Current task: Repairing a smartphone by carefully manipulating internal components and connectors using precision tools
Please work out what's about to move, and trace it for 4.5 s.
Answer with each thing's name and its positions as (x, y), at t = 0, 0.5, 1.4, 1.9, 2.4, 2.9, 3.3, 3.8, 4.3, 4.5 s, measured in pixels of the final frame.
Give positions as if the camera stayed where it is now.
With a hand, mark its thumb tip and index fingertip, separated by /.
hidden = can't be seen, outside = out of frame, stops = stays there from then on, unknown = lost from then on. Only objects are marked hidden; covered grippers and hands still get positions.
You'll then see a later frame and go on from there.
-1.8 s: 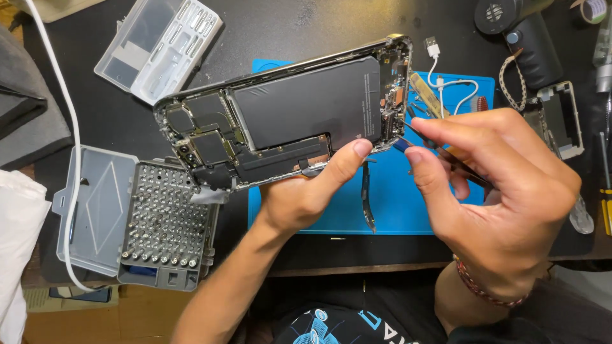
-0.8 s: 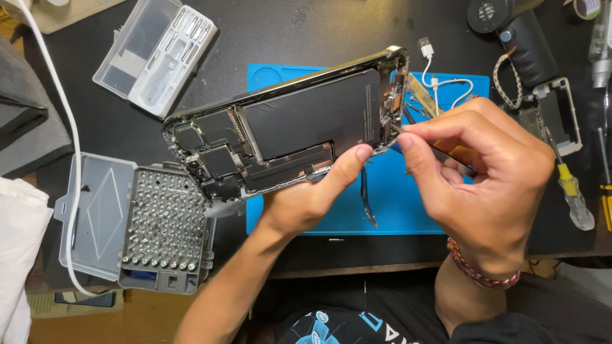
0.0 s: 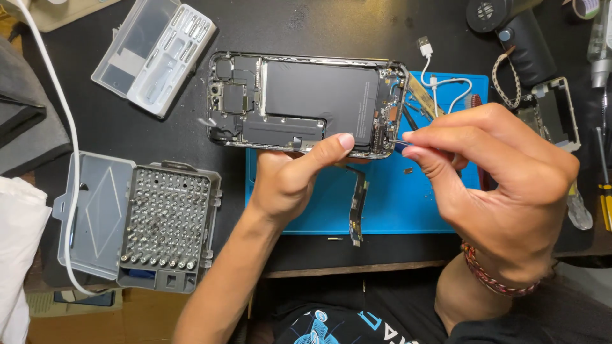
opened smartphone: (306, 104) (286, 103) (285, 110) (299, 136) (279, 107) (294, 131) (295, 134) (286, 117) (312, 137) (277, 114)
metal tweezers: (445, 155) (445, 155) (442, 166) (447, 165) (448, 160) (448, 169) (448, 173) (438, 163) (412, 144) (416, 141)
blue precision screwdriver: (404, 148) (399, 142) (394, 143) (391, 140) (392, 143) (395, 140) (395, 142) (389, 135) (371, 119) (370, 117)
left hand: (348, 139)/(339, 130) (342, 131)/(331, 150) (346, 135)/(344, 136) (364, 151)/(359, 120) (339, 136)/(331, 144) (363, 149)/(353, 118) (362, 147)/(353, 121) (349, 135)/(349, 119) (347, 126)/(332, 127) (338, 123)/(330, 100)
right hand: (407, 132)/(411, 135) (396, 136)/(402, 134) (402, 137)/(401, 135) (400, 130)/(400, 134) (389, 137)/(397, 134) (398, 137)/(400, 137) (398, 137)/(404, 138) (392, 130)/(397, 138) (378, 118)/(378, 128) (370, 117)/(372, 122)

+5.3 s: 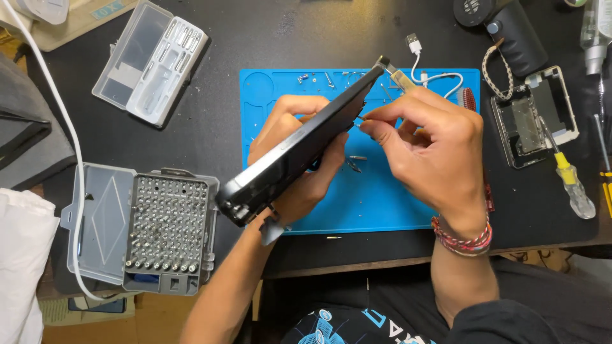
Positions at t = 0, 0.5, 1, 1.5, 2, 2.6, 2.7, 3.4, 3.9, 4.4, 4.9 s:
opened smartphone: (308, 140) (250, 107) (252, 107) (250, 104) (258, 97) (256, 101) (257, 98) (268, 93) (273, 94) (275, 93) (279, 94)
left hand: (341, 129)/(325, 135) (316, 127)/(314, 115) (316, 120)/(315, 106) (315, 123)/(314, 114) (312, 125)/(328, 121) (318, 121)/(324, 122) (314, 123)/(312, 121) (309, 123)/(332, 115) (310, 122)/(332, 117) (310, 117)/(336, 111) (310, 119)/(331, 112)
right hand: (367, 120)/(373, 126) (354, 118)/(361, 124) (354, 117)/(359, 120) (354, 116)/(361, 119) (358, 119)/(362, 120) (355, 114)/(362, 116) (358, 114)/(362, 118) (361, 119)/(367, 118) (362, 121)/(369, 120) (364, 120)/(370, 116) (362, 125)/(369, 128)

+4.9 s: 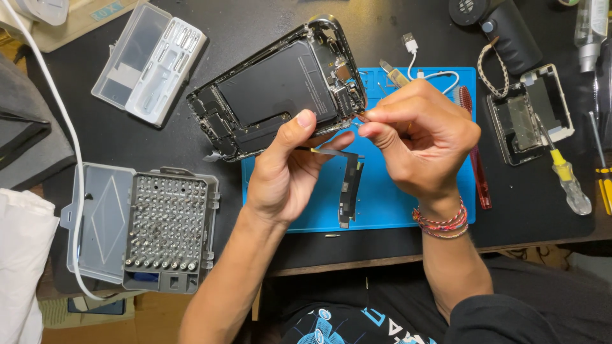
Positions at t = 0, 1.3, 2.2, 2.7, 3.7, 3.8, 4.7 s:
opened smartphone: (277, 92) (262, 98) (283, 105) (280, 107) (316, 105) (317, 106) (321, 137)
metal tweezers: hidden (380, 125) (408, 119) (398, 125) (444, 124) (451, 121) (419, 103)
left hand: (308, 116)/(329, 110) (310, 109)/(307, 90) (306, 112)/(312, 105) (310, 116)/(312, 105) (277, 118)/(303, 149) (307, 134)/(320, 154) (321, 118)/(321, 113)
right hand: (360, 122)/(366, 125) (346, 121)/(356, 112) (365, 125)/(359, 128) (350, 145)/(350, 137) (393, 101)/(405, 93) (404, 96)/(419, 90) (367, 111)/(372, 102)

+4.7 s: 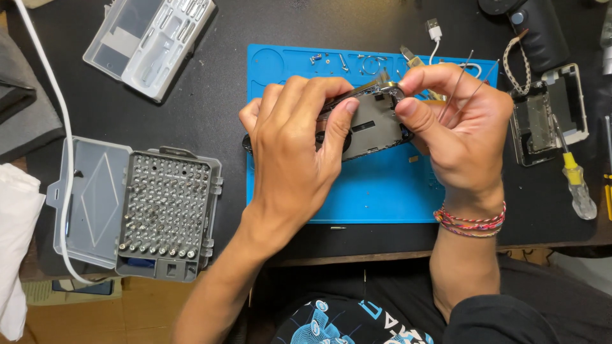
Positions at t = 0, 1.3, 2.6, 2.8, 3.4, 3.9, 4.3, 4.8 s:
opened smartphone: (346, 124) (375, 182) (373, 173) (373, 172) (370, 168) (369, 168) (365, 174) (364, 174)
metal tweezers: (457, 94) (468, 78) (471, 80) (472, 80) (472, 82) (472, 83) (459, 99) (456, 98)
left hand: (352, 103)/(350, 97) (372, 136)/(382, 132) (365, 132)/(387, 126) (364, 133)/(391, 117) (367, 130)/(367, 119) (370, 130)/(363, 116) (364, 118)/(346, 128) (350, 113)/(334, 139)
right hand: (398, 98)/(404, 89) (423, 105)/(422, 108) (415, 104)/(414, 104) (416, 104)/(415, 103) (412, 106)/(414, 104) (413, 108)/(413, 104) (394, 116)/(399, 110) (391, 115)/(399, 110)

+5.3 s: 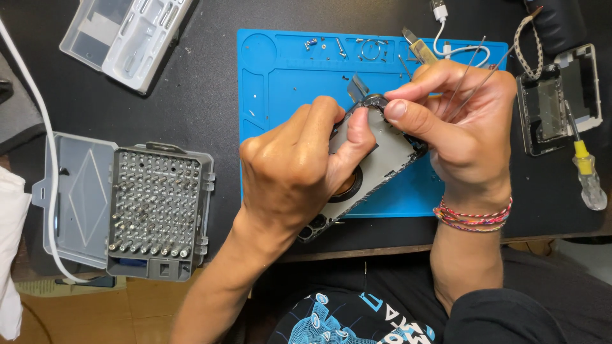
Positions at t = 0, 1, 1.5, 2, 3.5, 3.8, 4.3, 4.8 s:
opened smartphone: (358, 170) (359, 171) (356, 169) (359, 166) (353, 144) (351, 141) (358, 115) (337, 94)
metal tweezers: (467, 86) (466, 87) (453, 87) (456, 80) (463, 71) (468, 75) (475, 59) (485, 58)
left hand: (359, 109)/(333, 131) (346, 109)/(326, 141) (356, 108)/(327, 135) (354, 109)/(335, 123) (355, 147)/(354, 88) (356, 148)/(347, 85) (345, 122)/(358, 91) (351, 110)/(362, 134)
right hand: (388, 105)/(397, 99) (383, 104)/(392, 99) (383, 99)/(389, 96) (383, 92)/(388, 89) (391, 82)/(396, 79) (392, 81)/(405, 77) (433, 59)/(408, 47) (423, 74)/(400, 45)

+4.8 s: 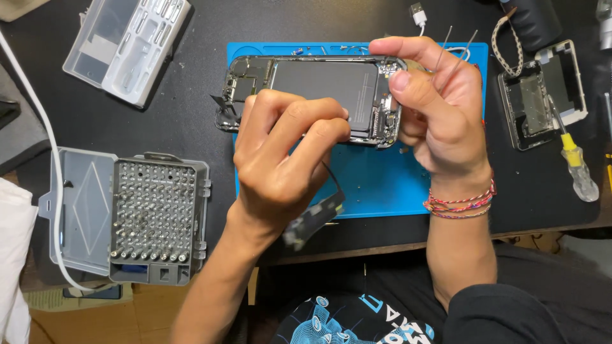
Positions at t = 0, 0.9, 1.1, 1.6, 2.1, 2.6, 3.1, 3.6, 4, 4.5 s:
opened smartphone: (314, 97) (319, 47) (304, 50) (275, 63) (275, 71) (276, 72) (308, 106) (277, 69) (256, 60) (270, 58)
metal tweezers: (449, 57) (474, 61) (455, 61) (435, 85) (435, 72) (434, 73) (424, 81) (414, 88) (406, 95) (413, 99)
left hand: (322, 110)/(337, 132) (327, 112)/(282, 125) (345, 97)/(336, 85) (355, 113)/(342, 106) (353, 136)/(337, 115) (352, 137)/(338, 118) (353, 128)/(339, 114) (345, 121)/(337, 111) (328, 112)/(305, 89) (341, 117)/(325, 97)
right hand: (394, 75)/(373, 49) (412, 55)/(422, 15) (402, 62)/(406, 23) (379, 82)/(384, 48) (392, 80)/(389, 46) (391, 83)/(389, 50) (377, 102)/(382, 60) (372, 96)/(370, 53) (344, 119)/(368, 74) (356, 105)/(366, 91)

